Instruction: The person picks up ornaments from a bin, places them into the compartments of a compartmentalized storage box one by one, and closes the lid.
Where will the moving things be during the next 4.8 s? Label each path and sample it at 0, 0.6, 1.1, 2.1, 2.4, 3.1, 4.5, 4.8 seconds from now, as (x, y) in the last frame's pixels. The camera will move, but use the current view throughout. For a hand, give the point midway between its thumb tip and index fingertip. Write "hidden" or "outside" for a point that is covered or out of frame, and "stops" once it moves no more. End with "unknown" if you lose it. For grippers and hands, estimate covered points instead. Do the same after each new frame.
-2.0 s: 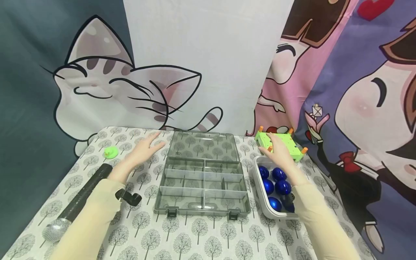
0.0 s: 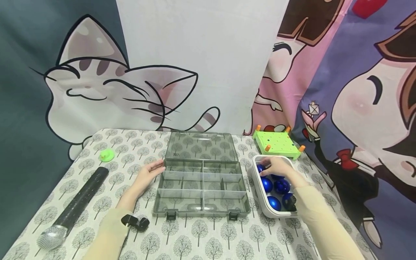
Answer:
shiny blue ball ornament: (261, 170) (261, 170) (263, 168) (252, 144) (232, 137) (194, 144) (183, 165) (183, 166)
right hand: (260, 170) (260, 172) (260, 168) (252, 143) (232, 136) (192, 144) (182, 166) (181, 167)

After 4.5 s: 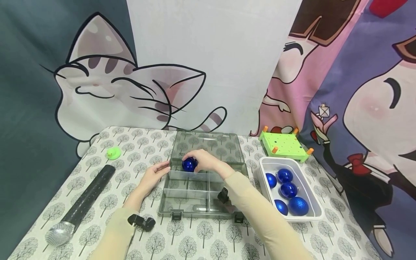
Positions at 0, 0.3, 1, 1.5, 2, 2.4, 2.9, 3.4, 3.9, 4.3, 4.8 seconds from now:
right hand: (188, 167) (187, 167) (187, 169) (189, 168) (202, 148) (239, 136) (271, 145) (282, 161) (284, 171) (283, 173) (282, 177)

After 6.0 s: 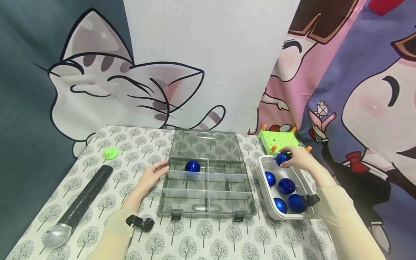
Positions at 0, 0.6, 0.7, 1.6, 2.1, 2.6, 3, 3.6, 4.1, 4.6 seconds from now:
shiny blue ball ornament: (283, 160) (263, 148) (257, 146) (227, 161) (226, 165) (226, 166) (226, 167) (226, 169) (220, 170) (220, 170)
right hand: (280, 160) (261, 146) (254, 145) (224, 162) (223, 166) (223, 166) (223, 167) (223, 169) (228, 158) (249, 145)

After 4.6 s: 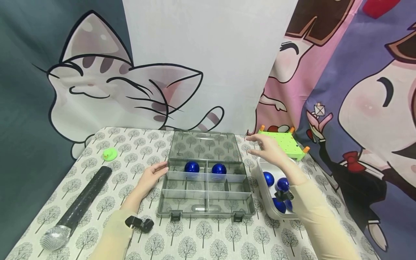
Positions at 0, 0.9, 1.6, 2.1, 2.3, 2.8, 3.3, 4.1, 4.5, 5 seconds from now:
matte blue ball ornament: (268, 178) (268, 178) (268, 178) (267, 178) (267, 177) (268, 176) (271, 172) (267, 156) (251, 149) (223, 149)
right hand: (248, 145) (273, 164) (266, 174) (265, 179) (265, 180) (265, 178) (269, 174) (266, 156) (251, 148) (223, 148)

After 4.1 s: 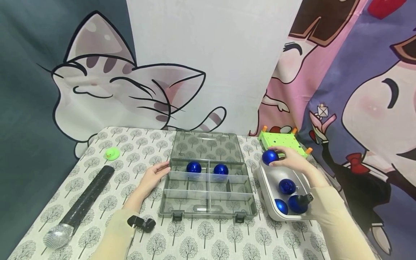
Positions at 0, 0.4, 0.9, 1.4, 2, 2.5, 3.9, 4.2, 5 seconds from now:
matte blue ball ornament: (270, 157) (254, 150) (227, 149) (200, 156) (181, 172) (179, 178) (179, 182) stops
right hand: (269, 157) (253, 149) (225, 149) (197, 156) (179, 173) (174, 180) (176, 184) (177, 184) (177, 180)

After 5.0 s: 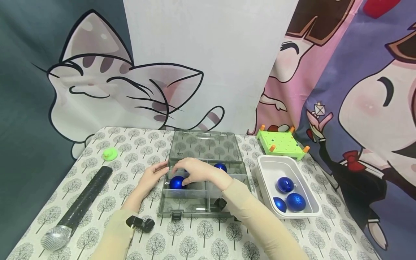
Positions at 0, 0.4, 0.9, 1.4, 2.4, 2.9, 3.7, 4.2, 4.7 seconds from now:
shiny blue ball ornament: (285, 185) (285, 185) (285, 185) (285, 185) (285, 185) (285, 184) (285, 181) (280, 170) (269, 155)
right hand: (175, 180) (189, 168) (230, 156) (264, 156) (283, 180) (284, 184) (285, 182) (277, 170) (269, 154)

